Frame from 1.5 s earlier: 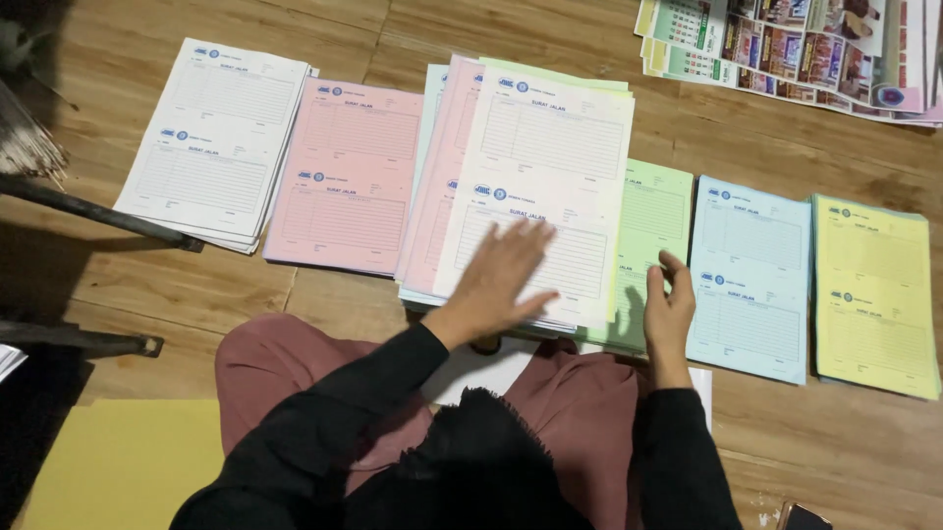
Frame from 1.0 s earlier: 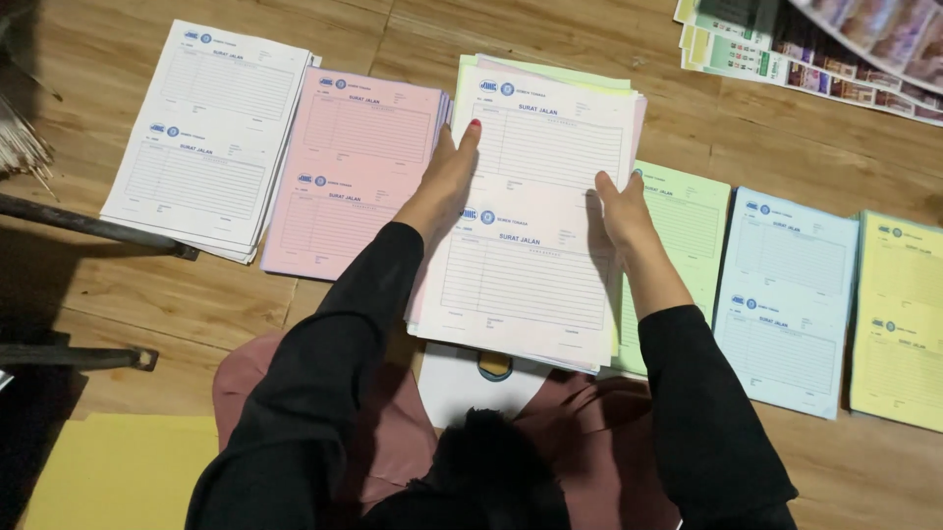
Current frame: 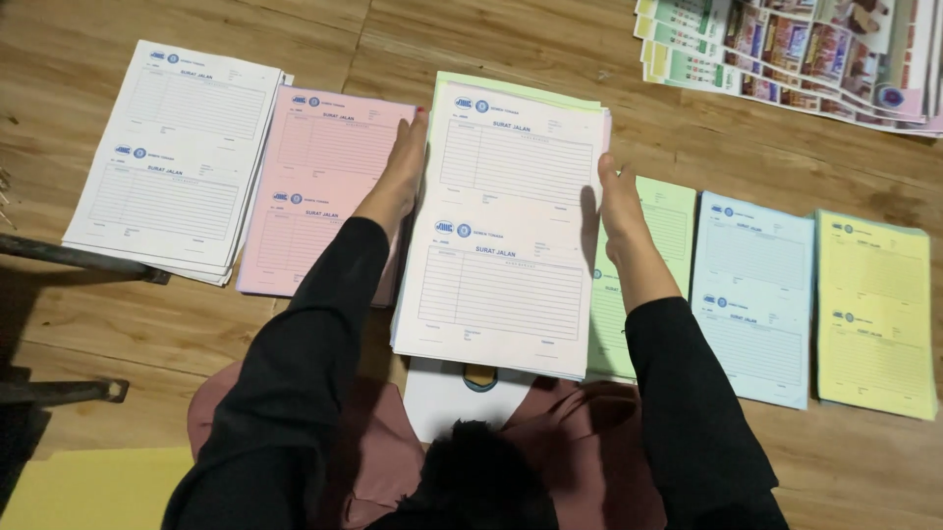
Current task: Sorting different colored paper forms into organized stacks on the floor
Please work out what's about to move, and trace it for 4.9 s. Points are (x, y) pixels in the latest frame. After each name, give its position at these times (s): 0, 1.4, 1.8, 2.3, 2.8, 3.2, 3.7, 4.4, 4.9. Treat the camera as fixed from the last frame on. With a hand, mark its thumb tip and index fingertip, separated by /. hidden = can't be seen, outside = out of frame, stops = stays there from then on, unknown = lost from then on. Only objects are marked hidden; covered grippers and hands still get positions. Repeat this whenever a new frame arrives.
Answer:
left hand: (422, 108)/(407, 126) (432, 277)/(380, 236) (380, 279)/(336, 245) (304, 297)/(330, 298) (276, 310)/(303, 292) (314, 300)/(313, 286) (323, 290)/(325, 282) (335, 285)/(341, 278) (335, 287)/(340, 282)
right hand: (601, 150)/(620, 166) (583, 293)/(612, 277) (652, 337)/(692, 323) (805, 440)/(772, 382) outside/(918, 360) (802, 370)/(795, 356) (863, 405)/(879, 382) (866, 404)/(878, 407) (852, 397)/(864, 396)

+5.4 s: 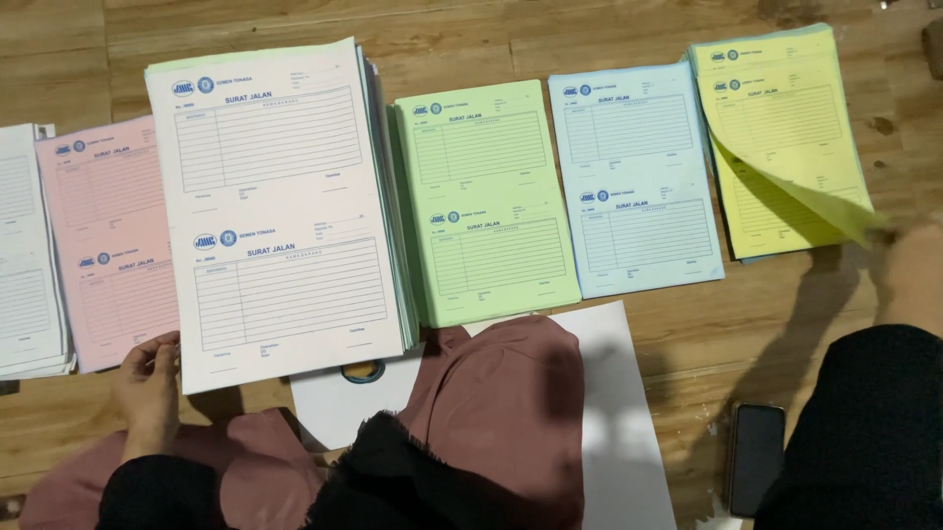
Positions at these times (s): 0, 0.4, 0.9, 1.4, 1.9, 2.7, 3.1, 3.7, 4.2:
yellow paper form: (788, 165) (799, 178) (699, 168) (576, 154) (610, 172) (656, 187) (607, 190) (514, 224) (512, 225)
blue paper form: (635, 180) (635, 180) (635, 180) (635, 180) (635, 180) (586, 208) hidden hidden hidden
green paper form: (486, 203) (486, 203) (486, 203) (486, 203) (486, 203) (486, 203) (486, 203) (486, 203) (451, 174)
left hand: (167, 347)/(171, 341) (180, 348)/(186, 342) (196, 345)/(198, 339) (233, 361)/(224, 347) (228, 365)/(226, 350) (233, 372)/(226, 358) (228, 373)/(223, 353) (241, 388)/(237, 375) (335, 411)/(346, 376)
right hand: (868, 229)/(883, 230) (890, 264)/(882, 272) unknown

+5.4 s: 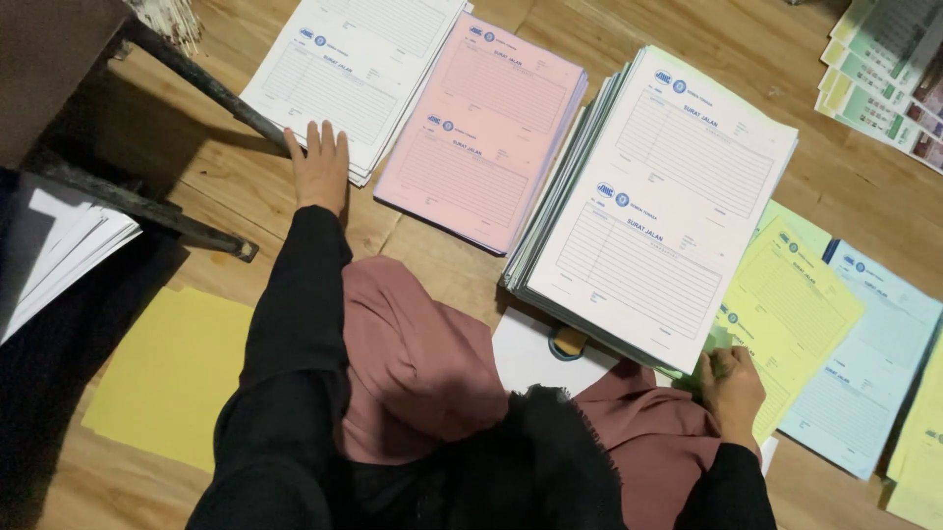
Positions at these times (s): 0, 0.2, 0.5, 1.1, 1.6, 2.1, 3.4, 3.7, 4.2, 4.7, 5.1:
yellow paper form: (774, 317) (777, 317) (781, 316) (782, 326) (843, 295) (757, 216) hidden hidden hidden hidden hidden
yellow paper form: (925, 449) (925, 449) (925, 449) (925, 449) (925, 449) (925, 449) (925, 449) (925, 449) (925, 449) (925, 449) outside
green paper form: (729, 302) (732, 303) (732, 300) (740, 280) (820, 310) (871, 159) hidden hidden hidden hidden hidden
white paper form: (351, 52) (348, 65) (354, 55) (437, 136) (428, 143) (433, 154) (651, 184) (656, 196) stops
pink paper form: (480, 132) (480, 132) (480, 132) (480, 132) (480, 132) (518, 134) (680, 197) (697, 217) hidden hidden hidden
left hand: (333, 170)/(342, 137) (317, 166)/(325, 169) (310, 92)/(305, 90) (491, 238)/(501, 232) (475, 243)/(489, 236) (491, 240)/(488, 236) (675, 339)/(715, 345) (704, 386)/(740, 368) outside/(682, 517) (650, 494)/(676, 489) (669, 483)/(678, 478)
right hand: (704, 358)/(710, 362) (704, 357)/(707, 358) (704, 357)/(709, 360) (708, 352)/(717, 355) (872, 354)/(895, 354) (628, 272)/(618, 259) (761, 444)/(769, 427) (741, 425)/(745, 406) (840, 435)/(838, 435) (910, 529)/outside outside

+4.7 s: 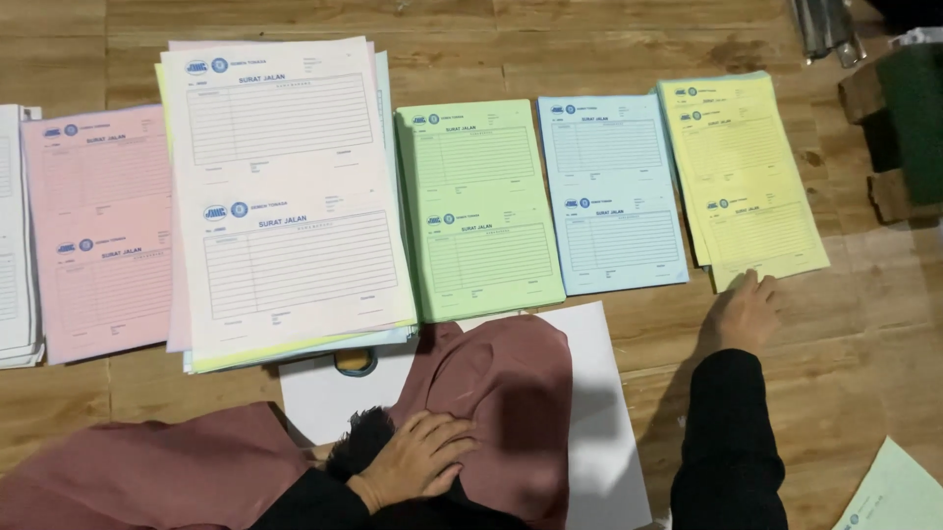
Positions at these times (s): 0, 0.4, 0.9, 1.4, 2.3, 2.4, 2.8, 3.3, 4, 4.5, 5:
yellow paper form: (751, 194) (748, 172) (660, 190) (641, 207) (629, 222) (629, 222) (633, 228) (643, 223) (492, 232) (486, 229) (471, 236)
blue paper form: (613, 194) (613, 194) (613, 194) (589, 204) (575, 201) (575, 202) (580, 209) (595, 227) (515, 211) (485, 140) (469, 147)
left hand: (458, 467)/(476, 446) (468, 445)/(481, 431) (463, 449)/(478, 435) (458, 465)/(473, 445) (446, 479)/(459, 458) (446, 479)/(458, 457) (450, 480)/(463, 461) (450, 482)/(463, 459) (439, 482)/(450, 460) (356, 425)/(347, 390) (342, 426)/(342, 413)
right hand: (732, 308)/(751, 279) (746, 266)/(750, 263) (595, 254)/(596, 248) (606, 311)/(597, 279) (594, 294)/(601, 292) (588, 295)/(601, 294) (602, 304)/(619, 316) (644, 284)/(655, 285) (469, 292)/(463, 291) (472, 317)/(464, 312) (376, 391)/(349, 370)

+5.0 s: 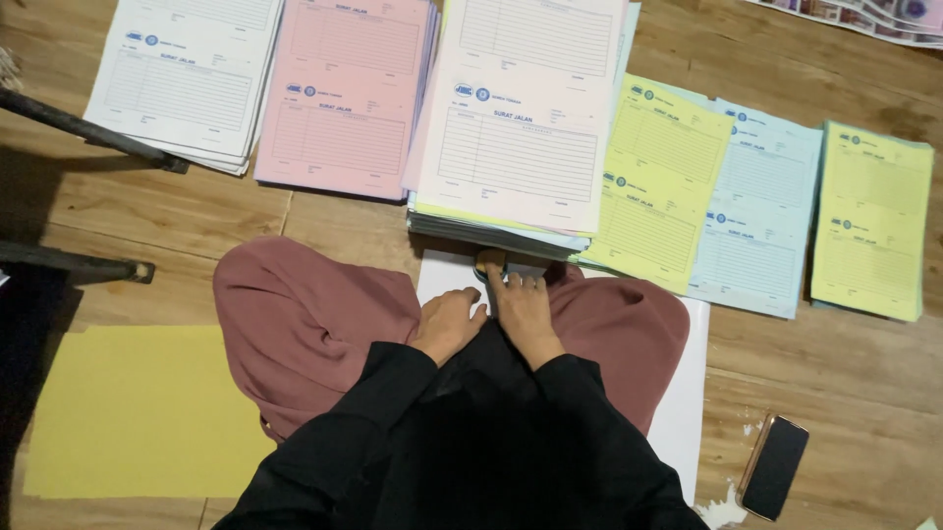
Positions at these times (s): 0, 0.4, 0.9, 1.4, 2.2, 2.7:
blue paper form: (695, 100) (702, 94) (603, 128) (683, 95) (689, 107) (699, 160)
left hand: (483, 308)/(477, 301) (504, 315)/(492, 325) (580, 360)/(581, 396) (492, 333)/(536, 367) (476, 281)/(503, 287) (478, 283)/(501, 289)
right hand: (509, 294)/(494, 267) (574, 281)/(582, 280) (609, 267)/(614, 252) (622, 256)/(622, 257) (632, 233)/(648, 201) (609, 254)/(609, 253)

